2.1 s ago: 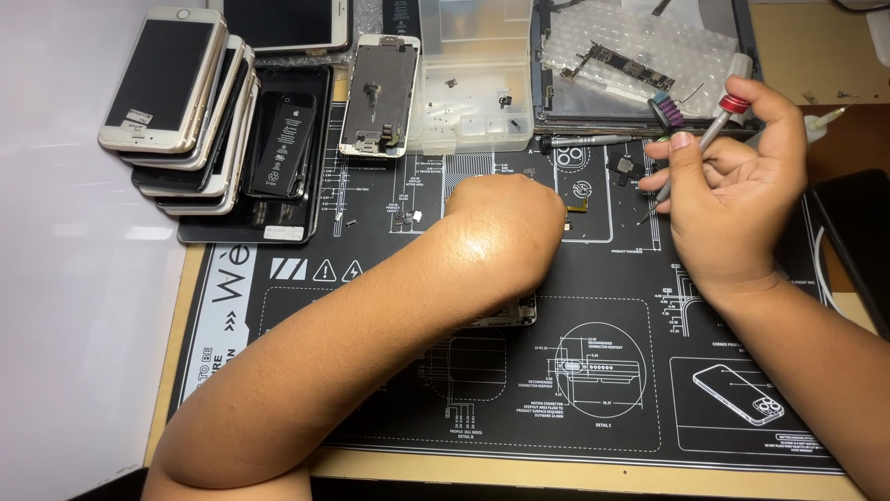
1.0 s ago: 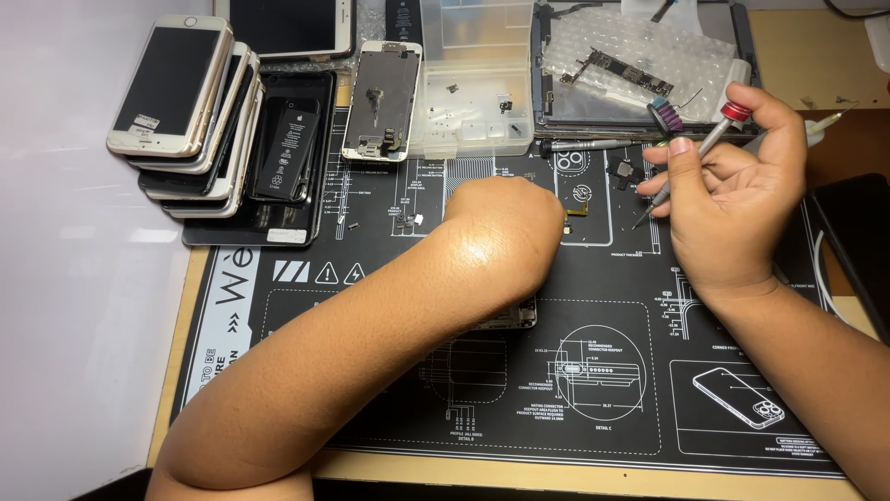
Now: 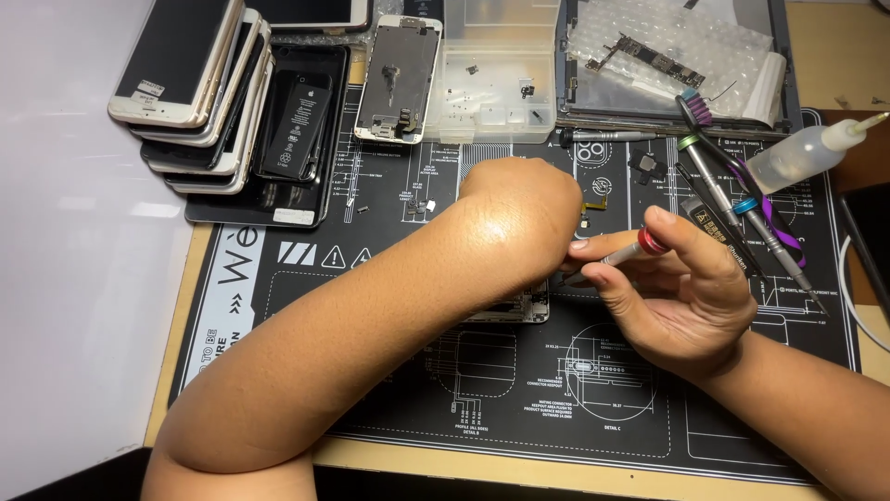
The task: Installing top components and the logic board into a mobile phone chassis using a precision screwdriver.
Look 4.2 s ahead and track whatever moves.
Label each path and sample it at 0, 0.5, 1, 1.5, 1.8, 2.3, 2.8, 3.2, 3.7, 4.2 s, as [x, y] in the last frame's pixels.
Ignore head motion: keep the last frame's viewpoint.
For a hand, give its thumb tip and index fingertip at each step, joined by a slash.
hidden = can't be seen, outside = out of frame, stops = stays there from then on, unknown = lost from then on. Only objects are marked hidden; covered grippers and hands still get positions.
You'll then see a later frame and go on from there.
silver precision screwdriver with red cap: [613, 259] [600, 268] [590, 269] [580, 275] [578, 284] [570, 286] [571, 287] [567, 290] [572, 277] [567, 291]
left hand: [533, 269]/[543, 243] [536, 287]/[535, 232] stops
right hand: [595, 278]/[655, 215] [583, 282]/[633, 239] [576, 286]/[618, 237] [564, 287]/[604, 249] [580, 291]/[603, 265] [560, 295]/[591, 274] [573, 293]/[596, 274] [562, 299]/[590, 281] [560, 287]/[598, 260] [562, 300]/[588, 282]

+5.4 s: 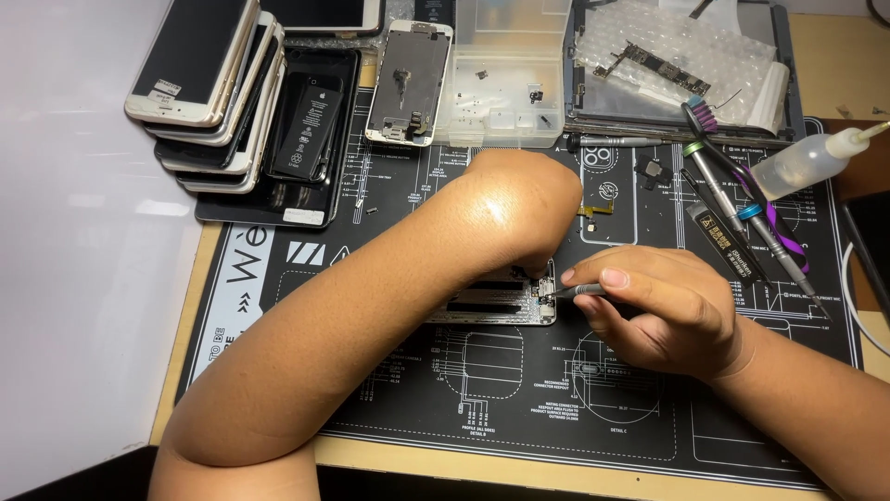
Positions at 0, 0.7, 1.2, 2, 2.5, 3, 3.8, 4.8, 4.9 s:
silver precision screwdriver with red cap: [587, 289] [581, 289] [568, 293] [575, 290] [612, 275] [686, 228] [745, 166] [720, 163] [700, 174]
left hand: [536, 281]/[537, 237] [537, 291]/[542, 233] [531, 293]/[539, 240] [537, 290]/[542, 239] [528, 244]/[525, 243] [533, 278]/[534, 245] [541, 294]/[539, 241] [628, 336]/[613, 320] [684, 399]/[652, 352]
right hand: [583, 300]/[615, 279] [572, 299]/[605, 278] [567, 302]/[584, 283] [583, 301]/[605, 277] [604, 291]/[659, 253] [673, 236]/[765, 194] [748, 160]/[825, 98] [729, 160]/[810, 104] [711, 166]/[779, 105]

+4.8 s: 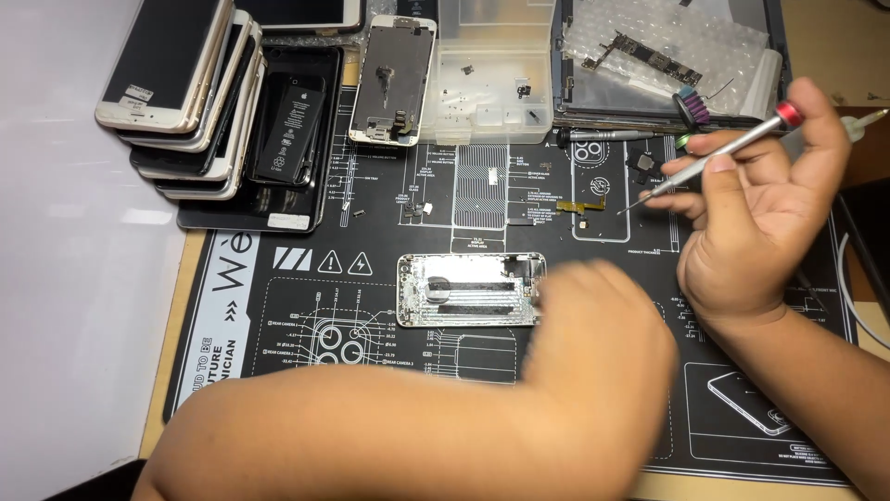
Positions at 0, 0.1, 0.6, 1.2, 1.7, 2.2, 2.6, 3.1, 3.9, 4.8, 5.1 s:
silver precision screwdriver with red cap: [711, 159] [690, 170] [626, 193] [632, 192] [597, 247] [592, 250] [585, 252] [574, 259] [573, 265] stops
left hand: [620, 337]/[605, 321] [678, 399]/[646, 351] [683, 372]/[665, 328] [685, 367]/[664, 329] [680, 380]/[665, 345] [681, 377]/[668, 347] [682, 377]/[666, 346] [685, 391]/[664, 367] [680, 384]/[663, 359] [611, 359]/[599, 353] [620, 365]/[599, 349]
right hand: [720, 155]/[801, 96] [701, 162]/[770, 97] [635, 188]/[668, 125] [642, 185]/[677, 125] [590, 260]/[647, 207] [580, 265]/[634, 211] [571, 271]/[618, 223] [568, 282]/[596, 239] [559, 289]/[600, 245] [585, 275]/[601, 249] [572, 281]/[589, 245]

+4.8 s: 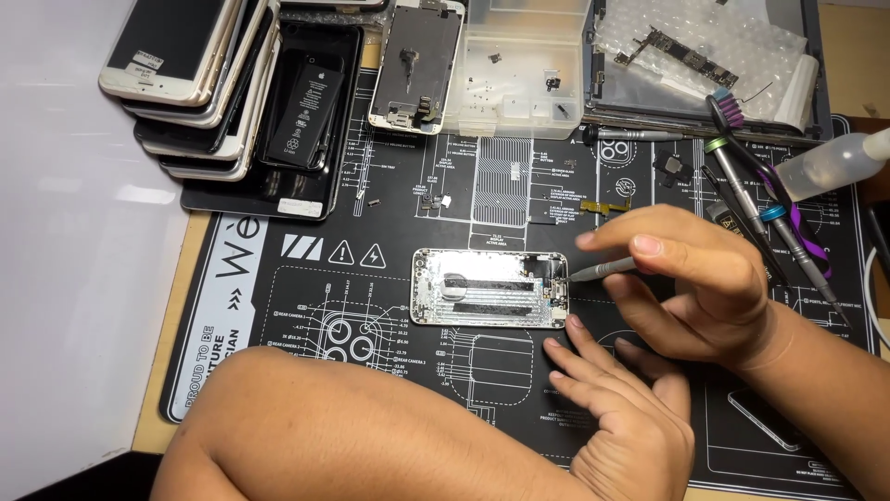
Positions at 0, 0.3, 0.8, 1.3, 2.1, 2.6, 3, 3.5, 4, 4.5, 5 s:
silver precision screwdriver with red cap: [609, 269] [602, 267] [779, 180] [707, 197] [689, 196] [689, 200] [675, 209] [689, 200] [673, 198] [677, 196] [676, 251]
right hand: [616, 278]/[644, 252] [602, 284]/[632, 247] [787, 180]/[882, 137] [709, 181]/[756, 134] [689, 179]/[746, 123] [690, 186]/[743, 129] [670, 202]/[725, 146] [691, 187]/[752, 131] [674, 183]/[719, 126] [680, 178]/[723, 121] [672, 257]/[753, 208]

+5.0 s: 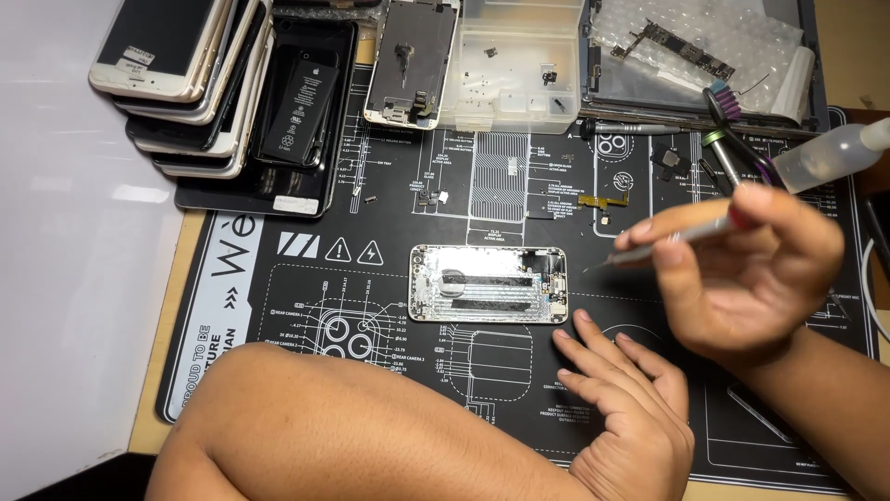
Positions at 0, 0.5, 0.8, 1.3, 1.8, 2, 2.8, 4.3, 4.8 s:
silver precision screwdriver with red cap: [670, 242] [610, 290] [603, 288] [593, 295] [598, 295] [603, 293] [593, 302] [603, 296] [693, 228]
left hand: [634, 360]/[612, 342] [637, 374]/[617, 335] [645, 379]/[622, 336] [649, 383]/[633, 337] [648, 383]/[629, 334] [643, 381]/[625, 337] [638, 378]/[622, 326] [677, 414]/[697, 398] [731, 467]/[733, 459]
right hand: [666, 248]/[747, 197] [607, 306]/[656, 264] [599, 302]/[646, 264] [598, 302]/[619, 278] [599, 311]/[637, 280] [592, 311]/[629, 271] [597, 309]/[625, 286] [600, 311]/[639, 283] [669, 250]/[778, 204]

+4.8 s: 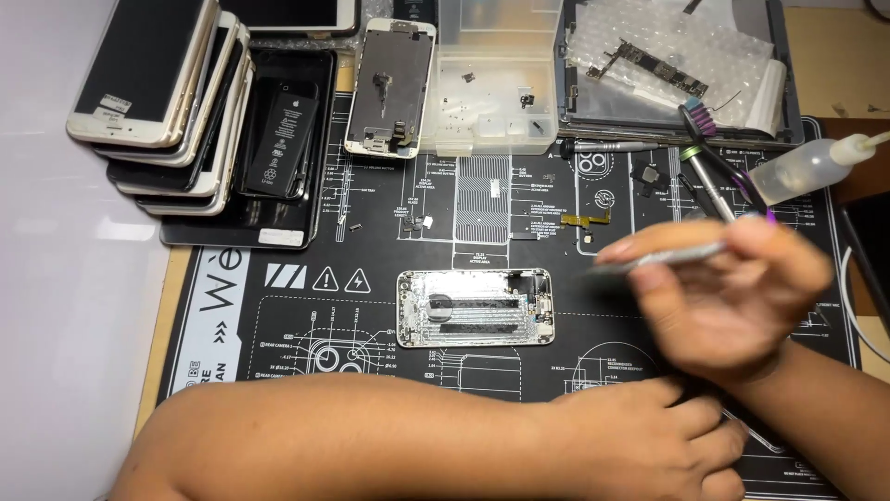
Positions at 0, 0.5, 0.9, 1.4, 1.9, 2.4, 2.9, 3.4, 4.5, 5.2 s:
silver precision screwdriver with red cap: [663, 257] [672, 194] [663, 196] [649, 202] [649, 203] [588, 319] [579, 329] [568, 334] [567, 345] [557, 343]
right hand: [643, 276]/[740, 239] [664, 193]/[730, 124] [655, 198]/[717, 129] [631, 205]/[698, 130] [633, 205]/[702, 132] [566, 340]/[629, 311] [562, 348]/[617, 318] [575, 335]/[597, 318] [561, 360]/[585, 348] [578, 359]/[581, 342]

